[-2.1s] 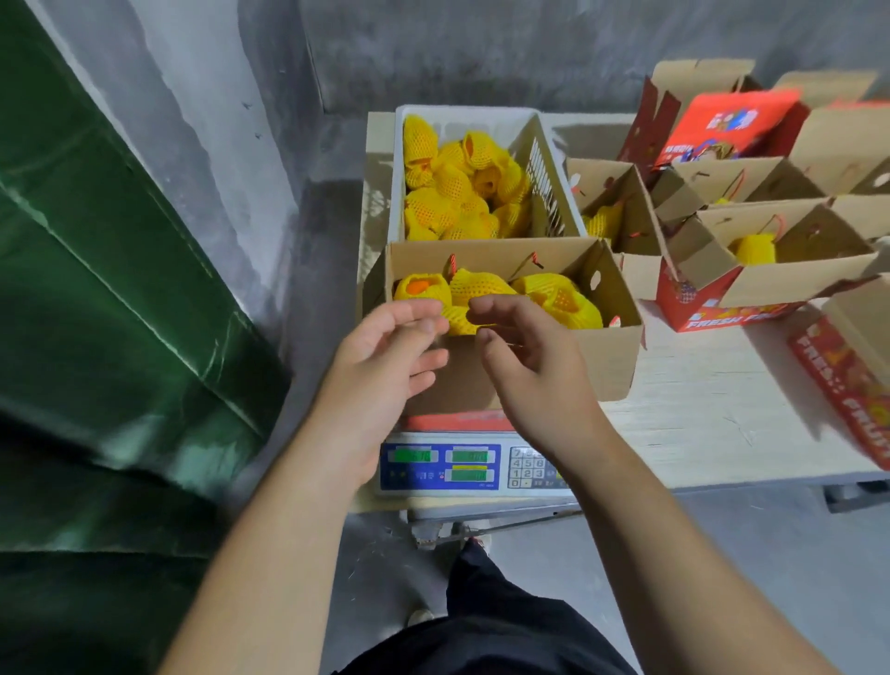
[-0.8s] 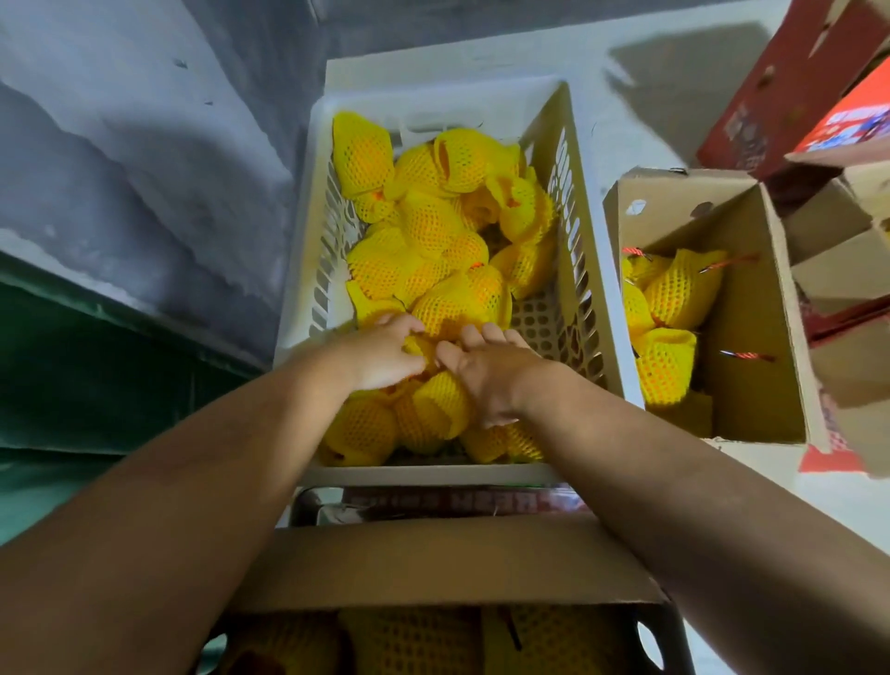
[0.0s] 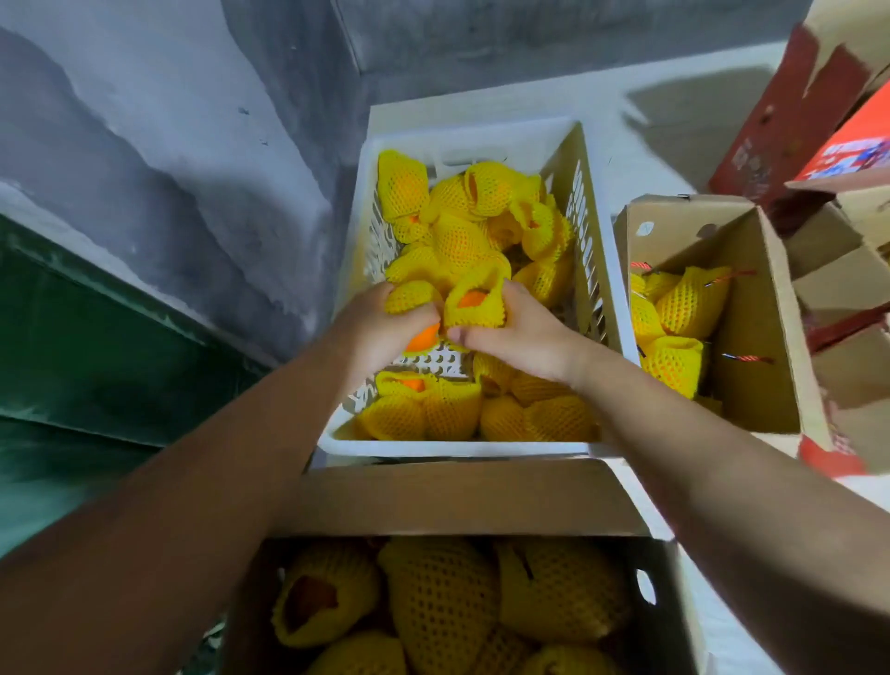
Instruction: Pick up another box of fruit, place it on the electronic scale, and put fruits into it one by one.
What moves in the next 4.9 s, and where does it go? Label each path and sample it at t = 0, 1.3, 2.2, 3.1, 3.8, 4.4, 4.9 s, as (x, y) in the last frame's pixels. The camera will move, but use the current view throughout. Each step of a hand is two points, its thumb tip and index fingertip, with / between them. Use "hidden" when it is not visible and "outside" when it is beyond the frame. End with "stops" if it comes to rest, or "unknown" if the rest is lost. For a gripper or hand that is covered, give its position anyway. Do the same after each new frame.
orange fruit in yellow foam net: (477, 296) outside outside (451, 595) hidden hidden hidden
orange fruit in yellow foam net: (413, 315) outside hidden outside outside hidden hidden

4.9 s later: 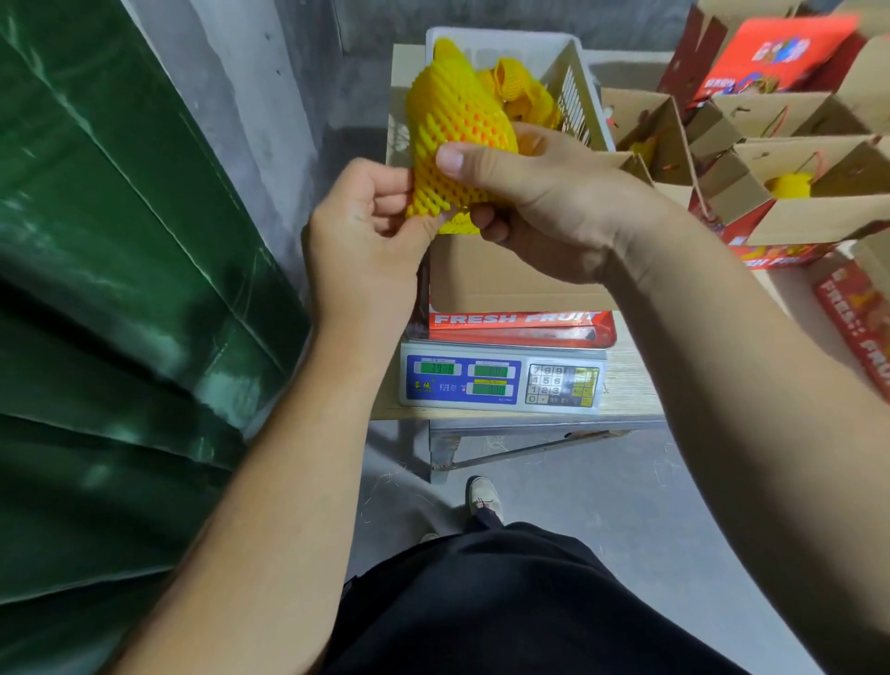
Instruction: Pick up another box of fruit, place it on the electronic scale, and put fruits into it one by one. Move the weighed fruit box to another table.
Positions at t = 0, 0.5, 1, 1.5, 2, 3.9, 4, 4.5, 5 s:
red cardboard fruit box: (521, 257) (521, 257) (521, 257) (521, 257) (527, 249) outside outside outside outside
orange fruit in yellow foam net: hidden hidden hidden (562, 214) (562, 214) outside outside outside outside
orange fruit in yellow foam net: (459, 136) (463, 135) (506, 107) (531, 91) (551, 57) hidden hidden hidden hidden
left hand: (445, 201)/(418, 181) (479, 216)/(449, 191) (509, 160)/(502, 140) (521, 117)/(514, 113) (459, 161)/(453, 122) outside outside outside outside
right hand: (444, 166)/(457, 168) (457, 151)/(465, 132) (512, 123)/(514, 74) (533, 102)/(531, 63) (579, 121)/(583, 93) outside outside outside outside

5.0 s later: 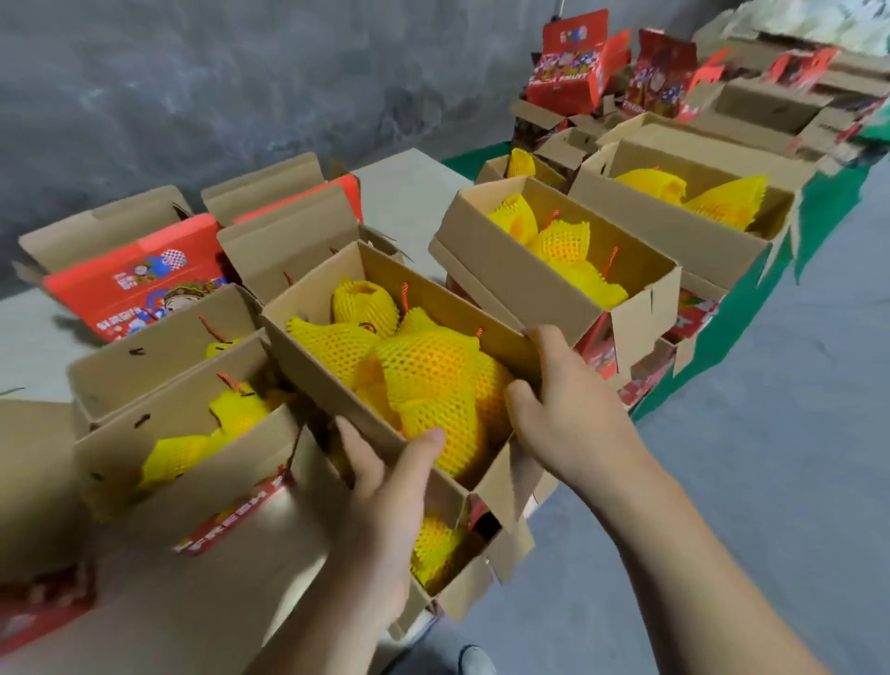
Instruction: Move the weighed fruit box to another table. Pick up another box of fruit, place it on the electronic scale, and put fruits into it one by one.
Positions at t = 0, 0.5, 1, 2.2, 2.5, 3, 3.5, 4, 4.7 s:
red cardboard fruit box: (406, 376) (445, 366) (430, 370) (460, 357) stops
red cardboard fruit box: (202, 445) (202, 445) (202, 445) (202, 445) (202, 445) (214, 438) (171, 544) (184, 579) outside
orange fruit in yellow foam net: (427, 365) (464, 330) (449, 340) (455, 345) (457, 346) hidden hidden hidden hidden
left hand: (437, 425)/(345, 395) (439, 370)/(374, 317) (428, 391)/(364, 342) (428, 407)/(439, 373) (260, 476)/(272, 455) (56, 584)/(53, 555) (83, 652)/(33, 623) outside outside
right hand: (511, 375)/(514, 344) (548, 343)/(541, 336) (542, 343)/(529, 333) (443, 386)/(430, 331) (272, 471)/(266, 431) (134, 543)/(141, 501) outside/(69, 672) (248, 485)/(244, 455) (212, 591)/(214, 578)

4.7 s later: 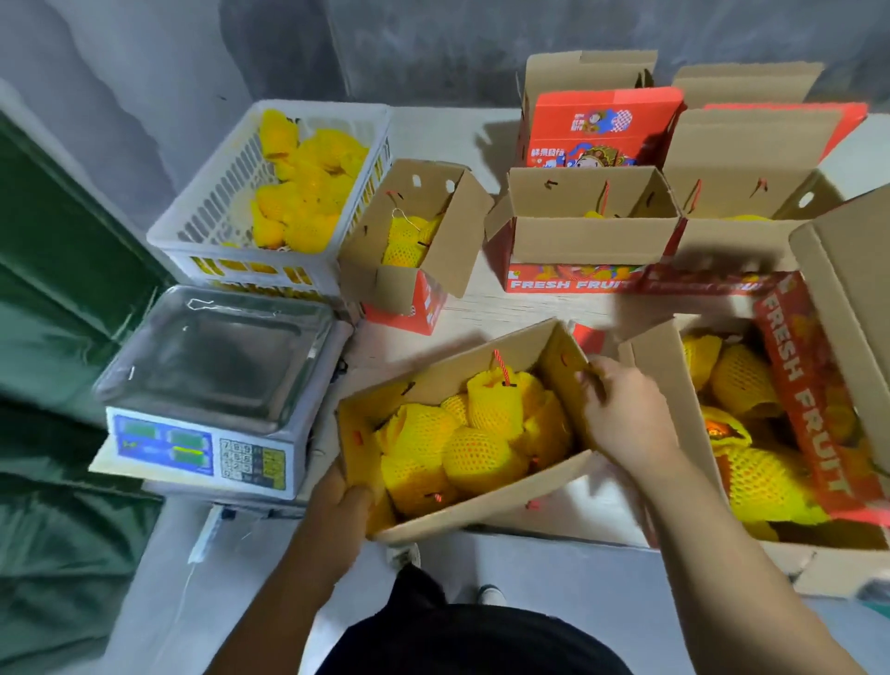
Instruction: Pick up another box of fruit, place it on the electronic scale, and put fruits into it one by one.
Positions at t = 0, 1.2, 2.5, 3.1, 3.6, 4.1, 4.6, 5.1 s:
red cardboard fruit box: (470, 431) (186, 314) (196, 316) stops
left hand: (374, 474)/(378, 461) (24, 284)/(50, 296) outside outside (52, 192)/(62, 175) (229, 208)/(251, 212) (256, 194)/(264, 203) (263, 197)/(281, 176)
right hand: (582, 377)/(577, 371) (208, 290)/(224, 273) outside outside (120, 201)/(110, 192) (309, 235)/(321, 217) (318, 175)/(331, 143) (315, 184)/(342, 154)

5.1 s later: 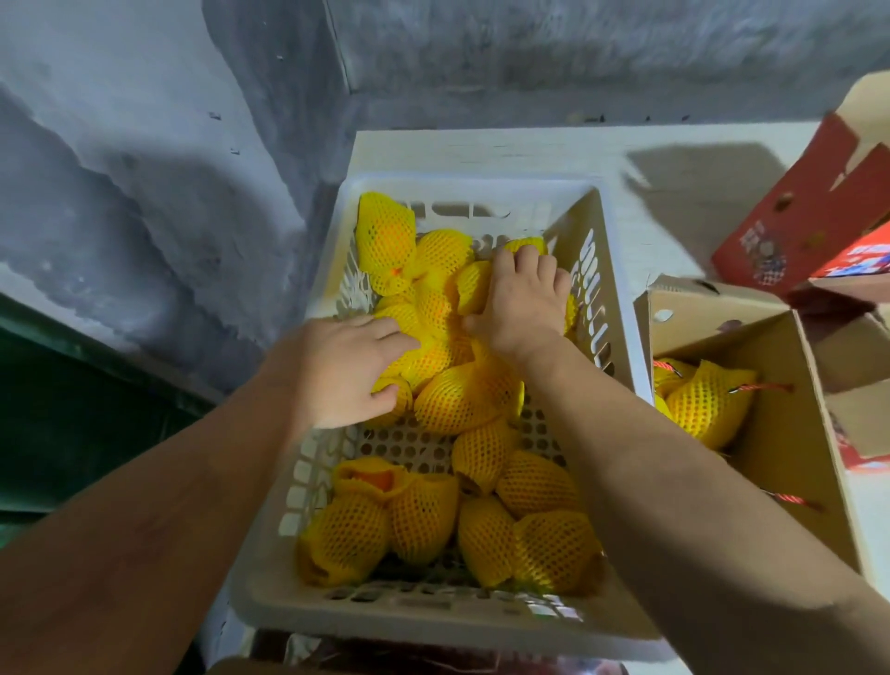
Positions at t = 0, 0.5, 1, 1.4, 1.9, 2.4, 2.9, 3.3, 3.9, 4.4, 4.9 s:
orange fruit in yellow foam net: (413, 344) (411, 361) (410, 361) (406, 365) (410, 361) (371, 503) outside outside hidden hidden hidden
orange fruit in yellow foam net: (442, 255) (442, 255) (437, 258) (447, 258) (442, 288) (464, 597) outside outside hidden hidden hidden
left hand: (404, 382)/(425, 331) (405, 394)/(412, 311) (402, 392)/(411, 312) (398, 394)/(411, 314) (405, 394)/(414, 310) outside/(315, 531) unknown
right hand: (463, 320)/(504, 261) (422, 297)/(416, 296) (430, 282)/(459, 247) (433, 285)/(472, 239) (426, 323)/(468, 269) (450, 668)/(411, 532) outside outside unknown

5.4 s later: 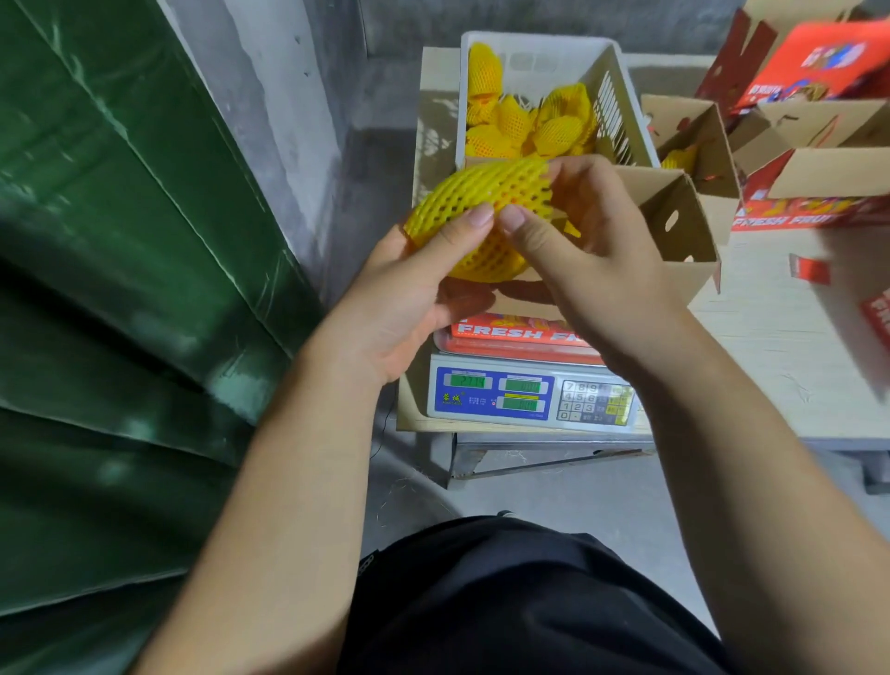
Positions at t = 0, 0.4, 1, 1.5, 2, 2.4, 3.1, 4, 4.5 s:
orange fruit in yellow foam net: (484, 218) (463, 223) (521, 194) (533, 223) (593, 241) (630, 252) (630, 252) (630, 252) hidden
left hand: (485, 220)/(471, 214) (470, 215)/(475, 223) (539, 186)/(523, 188) (557, 241)/(547, 226) (489, 259)/(486, 228) (491, 261)/(498, 237) (470, 272)/(490, 251) (520, 99)/(533, 99) (515, 134)/(514, 141)
right hand: (510, 211)/(522, 196) (509, 220)/(515, 211) (577, 195)/(534, 199) (554, 239)/(526, 231) (585, 254)/(594, 242) (530, 292)/(529, 254) (502, 287)/(494, 254) (561, 130)/(556, 113) (510, 101)/(515, 77)

